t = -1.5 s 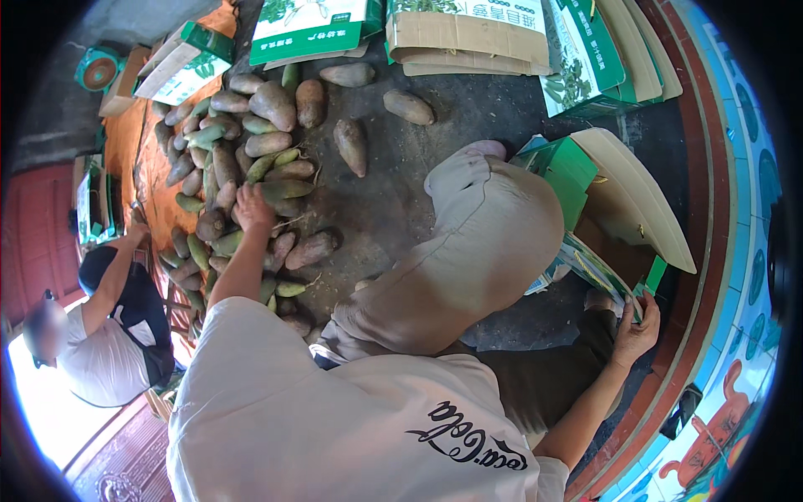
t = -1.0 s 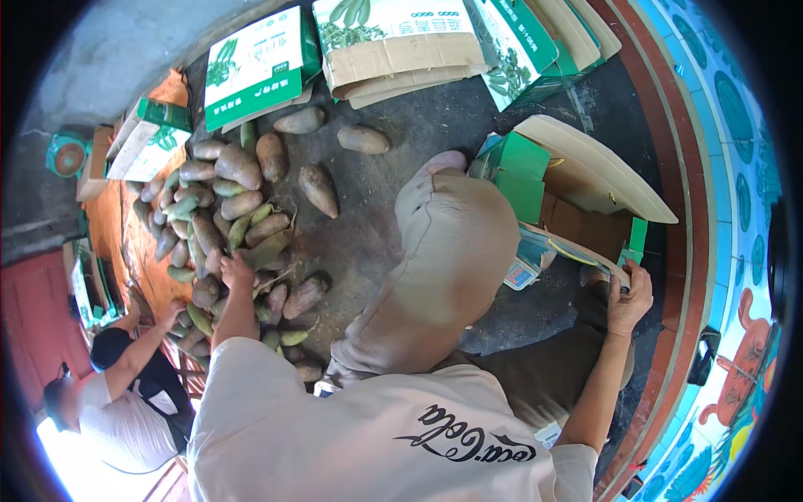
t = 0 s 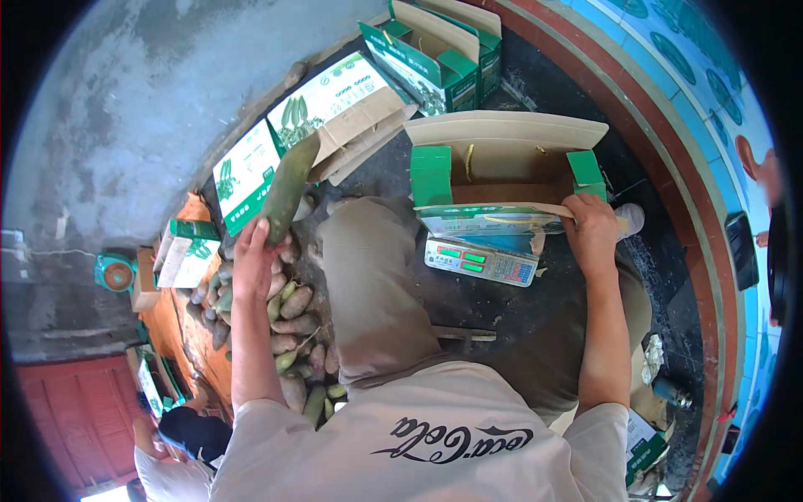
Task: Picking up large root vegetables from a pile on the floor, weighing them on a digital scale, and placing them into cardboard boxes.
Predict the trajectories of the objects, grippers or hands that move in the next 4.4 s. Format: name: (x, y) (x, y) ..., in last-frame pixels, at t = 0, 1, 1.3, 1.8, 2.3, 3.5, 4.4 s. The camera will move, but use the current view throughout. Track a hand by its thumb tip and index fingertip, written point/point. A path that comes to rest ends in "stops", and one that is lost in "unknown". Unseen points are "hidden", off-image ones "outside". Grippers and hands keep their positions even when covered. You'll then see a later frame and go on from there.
dark green radish: (289, 186) (483, 178) (499, 189) hidden hidden hidden hidden
left hand: (265, 222)/(275, 214) (470, 177)/(465, 160) (491, 187)/(490, 175) (340, 158)/(345, 152) (394, 267)/(394, 262) (418, 282)/(414, 279) (330, 186)/(301, 164)

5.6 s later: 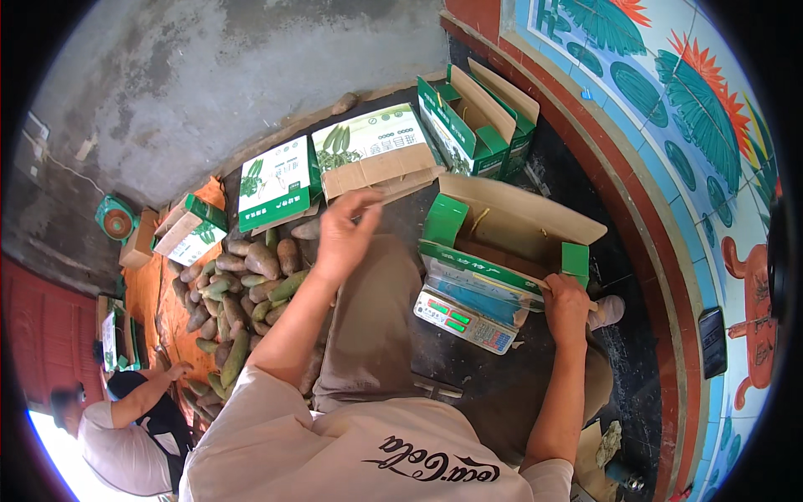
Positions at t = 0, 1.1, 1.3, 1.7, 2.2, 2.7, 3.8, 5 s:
left hand: (379, 209)/(383, 199) (340, 381)/(343, 370) (341, 393)/(345, 374) (355, 391)/(361, 380) (359, 389)/(359, 383) (359, 389)/(361, 383) (343, 206)/(318, 189) (347, 229)/(342, 215)
right hand: (552, 292)/(555, 289) (574, 298)/(571, 288) (573, 299)/(576, 282) (575, 300)/(583, 276) (575, 296)/(585, 279) (575, 300)/(584, 280) (560, 300)/(566, 293) (555, 298)/(562, 291)

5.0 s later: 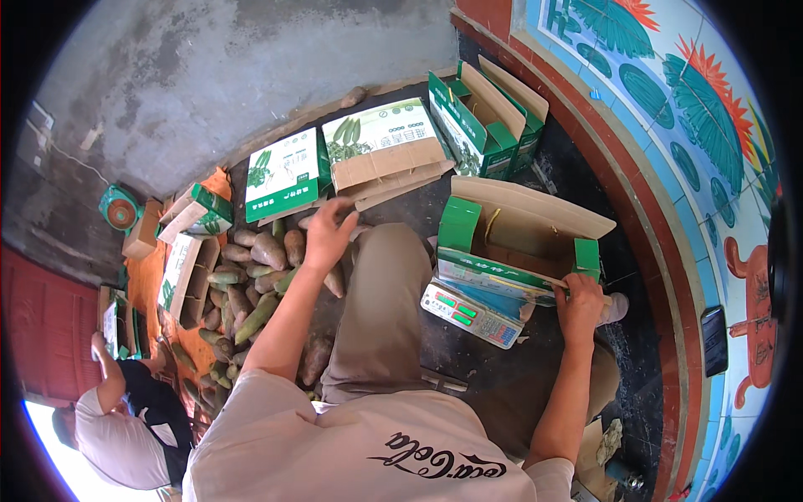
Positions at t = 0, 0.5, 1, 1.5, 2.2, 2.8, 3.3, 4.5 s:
long light green radish: (256, 319) (256, 319) (256, 319) (256, 319) (256, 319) (256, 319) (263, 317) (349, 191)
left hand: (357, 218)/(353, 204) (332, 335)/(328, 333) (335, 366)/(333, 347) (337, 368)/(332, 344) (343, 364)/(344, 354) (299, 350)/(293, 330) (262, 343)/(246, 322) (333, 216)/(327, 204)
right hand: (562, 292)/(570, 284) (566, 293)/(572, 284) (573, 290)/(578, 283) (581, 295)/(586, 286) (576, 296)/(583, 284) (579, 295)/(587, 285) (581, 296)/(587, 287) (560, 299)/(568, 287)

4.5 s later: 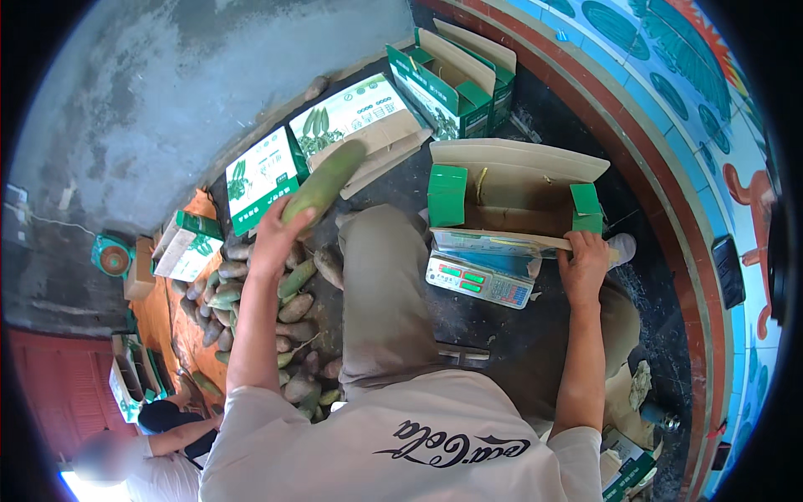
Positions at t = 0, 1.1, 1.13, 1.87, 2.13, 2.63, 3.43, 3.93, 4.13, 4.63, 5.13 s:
green radish with root tail: hidden hidden hidden hidden hidden hidden (317, 242) (507, 207) (512, 215) stops
left hand: (315, 212)/(307, 202) (331, 287)/(328, 282) (335, 299)/(332, 295) (362, 369)/(356, 365) (372, 377)/(373, 361) (373, 381)/(367, 373) (318, 268)/(299, 254) (487, 219)/(486, 180) (481, 199)/(477, 158) (341, 307)/(339, 301) (359, 395)/(357, 387)

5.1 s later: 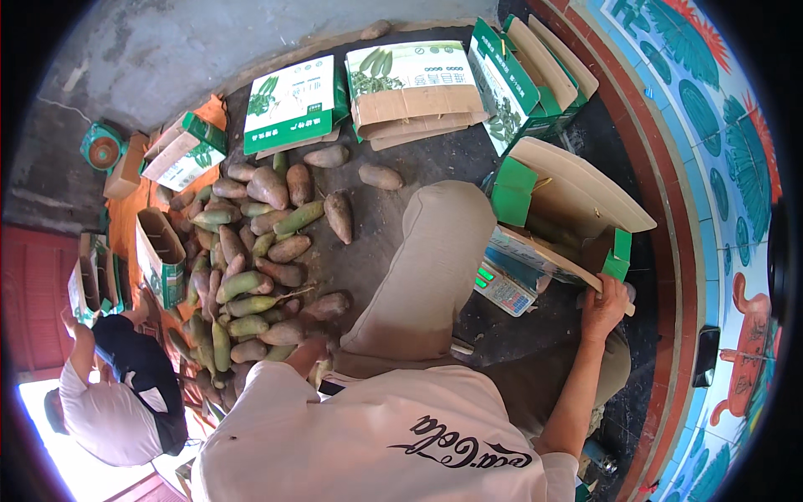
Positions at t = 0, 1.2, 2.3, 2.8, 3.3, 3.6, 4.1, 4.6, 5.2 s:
thick brown radish: hidden hidden hidden (393, 140) (561, 231) stops
left hand: (329, 356)/(328, 346) (339, 352)/(337, 345) (331, 330)/(321, 303) (414, 175)/(389, 134) (523, 184)/(520, 141) (373, 186)/(371, 169) (338, 278)/(333, 268) (325, 323)/(322, 308) (307, 339)/(306, 324)

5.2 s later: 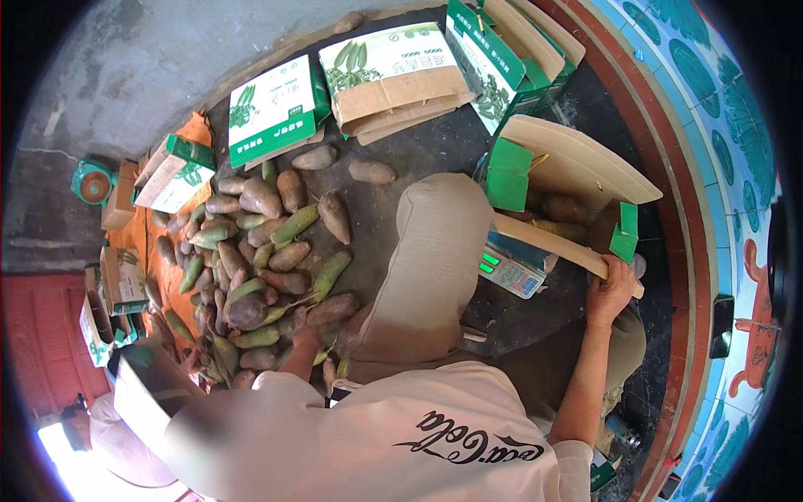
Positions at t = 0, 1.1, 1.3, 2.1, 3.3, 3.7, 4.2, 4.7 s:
small olive green radish: hidden hidden hidden hidden (299, 322) (300, 302) (304, 268) (311, 220)
left hand: (321, 342)/(319, 327) (355, 318)/(361, 302) (354, 321)/(361, 305) (334, 315)/(322, 288) (291, 306)/(290, 287) (300, 317)/(297, 313) (289, 309)/(286, 307) (264, 211)/(272, 220)

